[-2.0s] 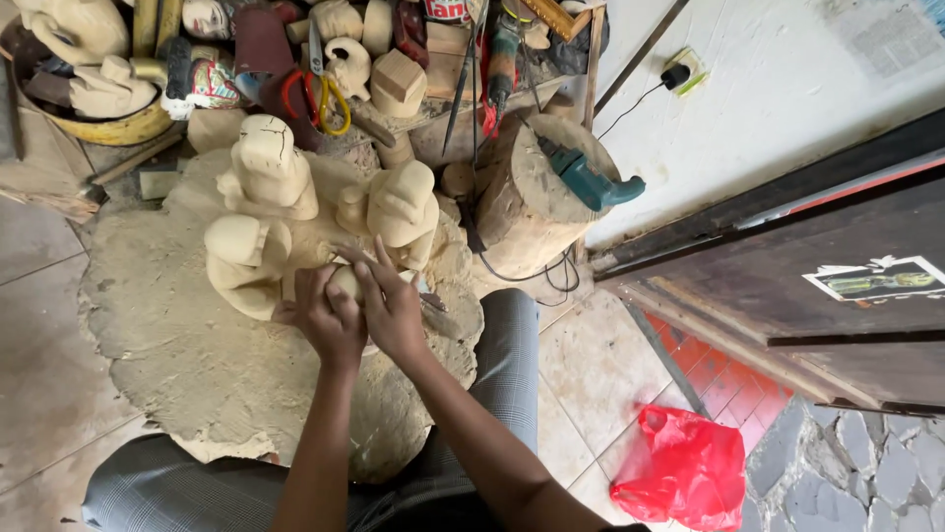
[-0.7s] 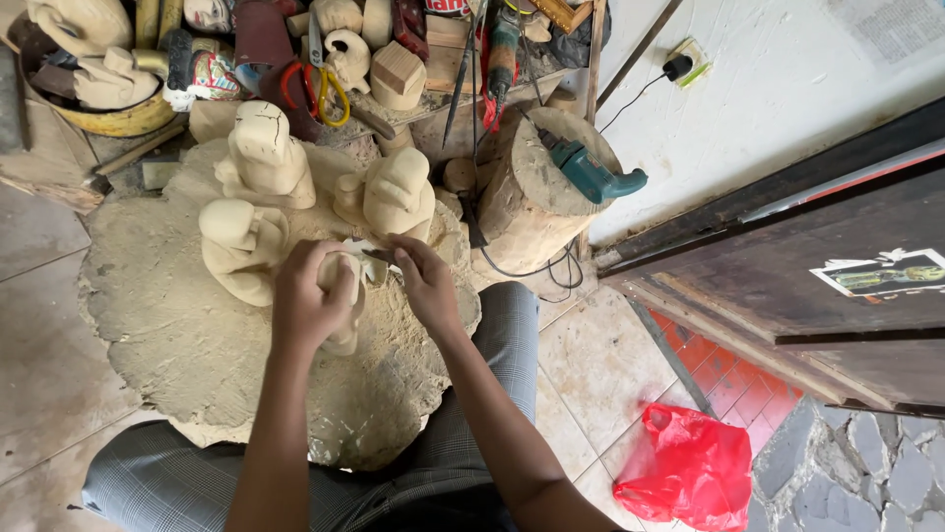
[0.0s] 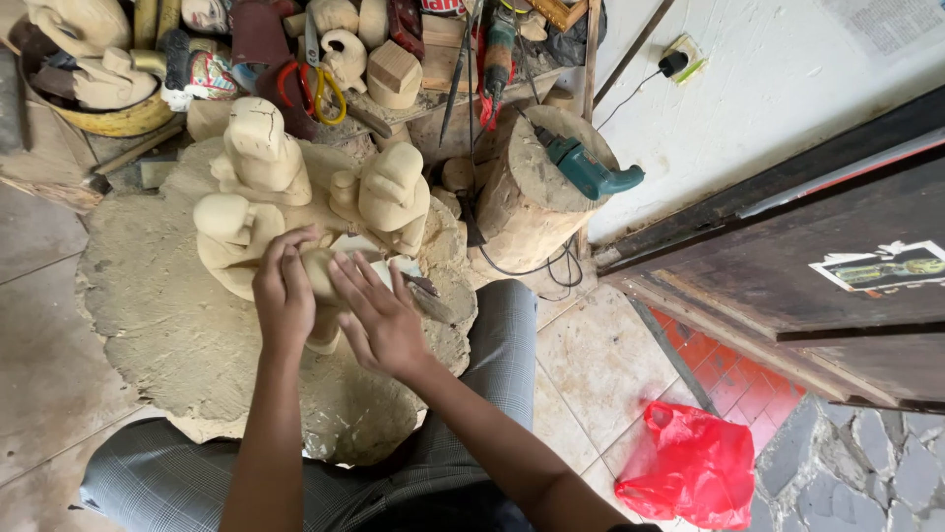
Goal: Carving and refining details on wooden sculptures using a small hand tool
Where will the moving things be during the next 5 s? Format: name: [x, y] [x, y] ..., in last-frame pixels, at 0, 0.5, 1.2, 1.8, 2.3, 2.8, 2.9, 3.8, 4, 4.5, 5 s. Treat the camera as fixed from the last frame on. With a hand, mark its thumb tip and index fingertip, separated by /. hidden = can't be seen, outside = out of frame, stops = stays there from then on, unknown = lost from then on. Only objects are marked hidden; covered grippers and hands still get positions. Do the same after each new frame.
pale wooden figurine with a rounded head: [322, 290] [322, 292] [349, 297] [340, 283] [327, 271] [332, 274] stops
left hand: [288, 247]/[313, 236] [328, 319]/[299, 280] [348, 312]/[328, 250] [306, 243]/[325, 232] [316, 242]/[322, 228] [291, 241]/[313, 233] [295, 239]/[313, 231] [250, 253]/[276, 232] [245, 256]/[257, 215] [293, 243]/[307, 228] [296, 253]/[303, 243]
right hand: [337, 313]/[331, 265] [333, 311]/[326, 234] [340, 255]/[345, 222] [362, 227]/[335, 208] [350, 234]/[324, 218] [359, 235]/[342, 224] [361, 236]/[348, 225] [376, 236]/[368, 208] [332, 257]/[343, 207] [355, 232]/[331, 201] [321, 295]/[342, 245]

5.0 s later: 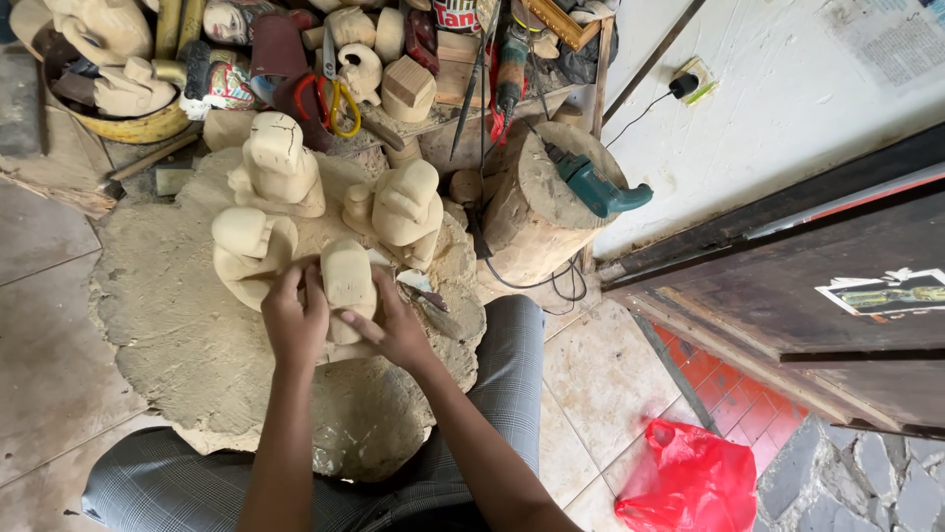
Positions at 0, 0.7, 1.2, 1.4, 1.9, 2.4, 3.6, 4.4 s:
pale wooden figurine with a rounded head: [347, 296] [343, 287] [338, 274] [338, 270] [334, 293] [351, 326] [358, 302] [321, 312]
dark brown sandpaper piece with pale backing: hidden hidden hidden hidden [367, 250] [367, 250] [387, 251] [384, 247]
left hand: [312, 270]/[319, 259] [310, 302]/[301, 287] [299, 280]/[298, 271] [296, 283]/[296, 272] [356, 334]/[308, 294] [345, 356]/[328, 308] [372, 328]/[367, 283] [285, 322]/[291, 308]
right hand: [337, 314]/[358, 263] [356, 287]/[365, 260] [351, 273]/[362, 260] [352, 268]/[363, 257] [346, 313]/[357, 270] [387, 329]/[368, 298] [389, 259]/[385, 249] [394, 248]/[380, 234]

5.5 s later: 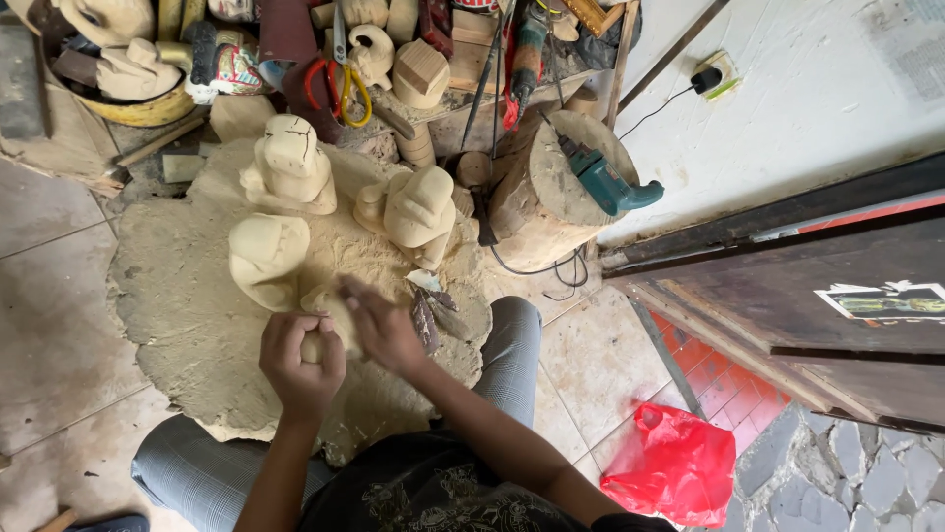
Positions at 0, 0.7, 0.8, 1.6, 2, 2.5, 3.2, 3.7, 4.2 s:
pale wooden figurine with a rounded head: [328, 322] [342, 320] [327, 316] [331, 317] [337, 322] [353, 320] [358, 318] [357, 322] [350, 325]
dark brown sandpaper piece with pale backing: [345, 288] [362, 279] [340, 289] [358, 295] [354, 290] [377, 288] [384, 293] [381, 287] [364, 293]
left hand: [320, 321]/[324, 331] [322, 319]/[325, 331] [324, 319]/[323, 326] [330, 318]/[329, 320] [342, 306]/[349, 316] [340, 305]/[353, 311] [344, 306]/[356, 312] [342, 308]/[357, 315] [338, 312]/[352, 319]
right hand: [342, 302]/[332, 285] [357, 285]/[349, 275] [346, 297]/[330, 285] [366, 305]/[356, 278] [354, 298]/[341, 286] [375, 298]/[370, 315] [380, 307]/[382, 330] [384, 287]/[375, 312] [361, 308]/[364, 320]

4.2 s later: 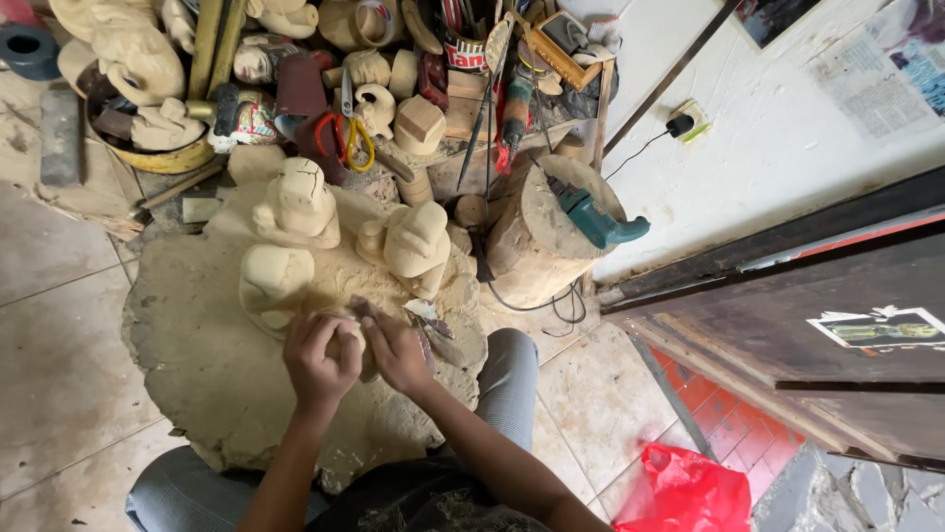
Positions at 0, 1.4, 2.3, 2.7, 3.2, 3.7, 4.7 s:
pale wooden figurine with a rounded head: [349, 338] [340, 301] [326, 302] [326, 301] [333, 306] [340, 308] [340, 302]
dark brown sandpaper piece with pale backing: [362, 309] hidden hidden hidden hidden hidden [375, 283]
left hand: [337, 326]/[350, 333] [321, 292]/[325, 292] [312, 293]/[318, 293] stops
right hand: [359, 324]/[362, 337] [355, 273]/[337, 266] [340, 274]/[330, 260] [349, 283]/[336, 263] [336, 268]/[324, 261] [338, 264]/[331, 267] [374, 295]/[365, 271]

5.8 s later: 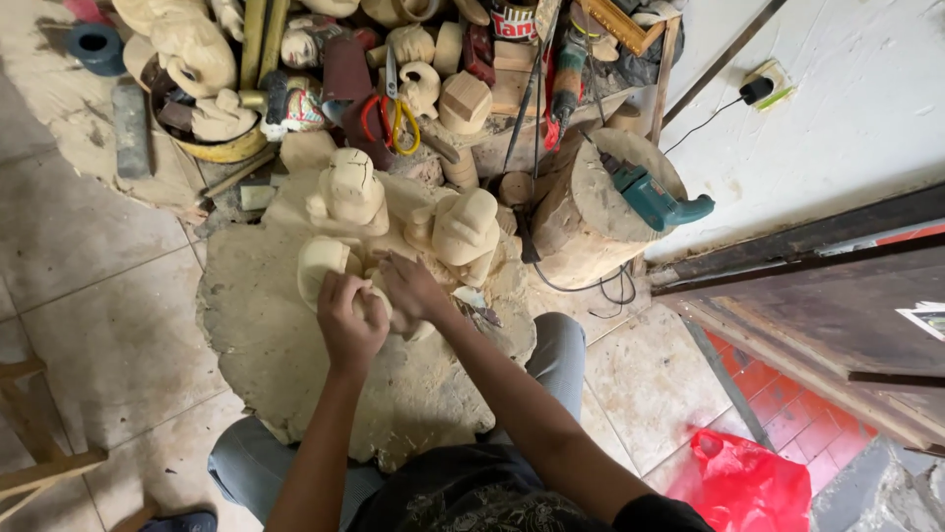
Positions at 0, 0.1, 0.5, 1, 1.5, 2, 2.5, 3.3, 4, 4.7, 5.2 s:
dark brown sandpaper piece with pale backing: hidden hidden hidden hidden [412, 273] [417, 259] [404, 256] [392, 260] [399, 262] [407, 263] [399, 261]
right hand: [380, 265]/[377, 256] [381, 274]/[378, 262] [385, 275]/[379, 262] [401, 285]/[390, 263] [415, 289]/[404, 264] [416, 265]/[408, 253] [406, 258]/[393, 252] [391, 265]/[386, 265] [388, 284]/[380, 262] [411, 268]/[398, 260] [401, 270]/[386, 264]

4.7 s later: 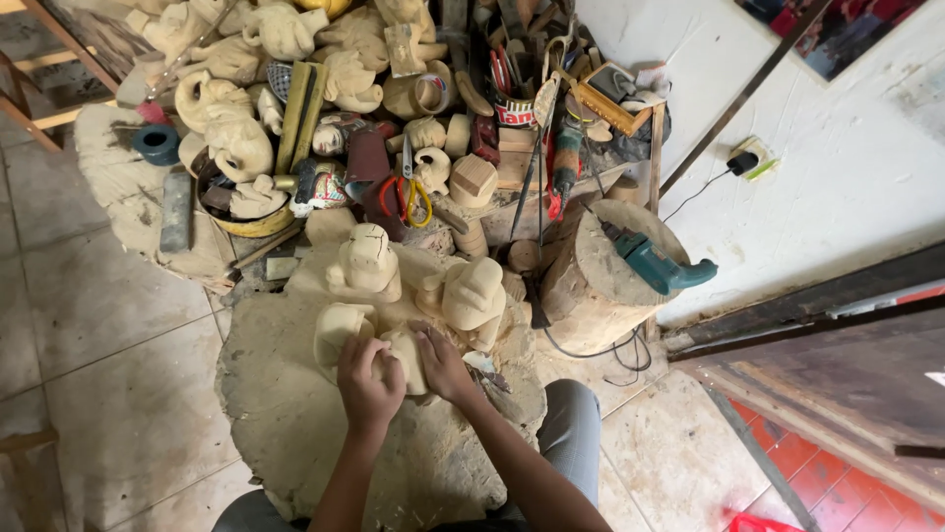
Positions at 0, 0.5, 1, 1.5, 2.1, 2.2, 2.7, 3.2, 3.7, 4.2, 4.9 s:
right hand: [422, 333]/[410, 325] [412, 334]/[398, 329] [414, 336]/[397, 328] [410, 335]/[398, 329] [415, 337]/[401, 332] [411, 344]/[399, 328] [413, 348]/[395, 328] [405, 332]/[396, 331] [411, 327]/[413, 321] [393, 339]/[381, 328] [410, 332]/[403, 326]

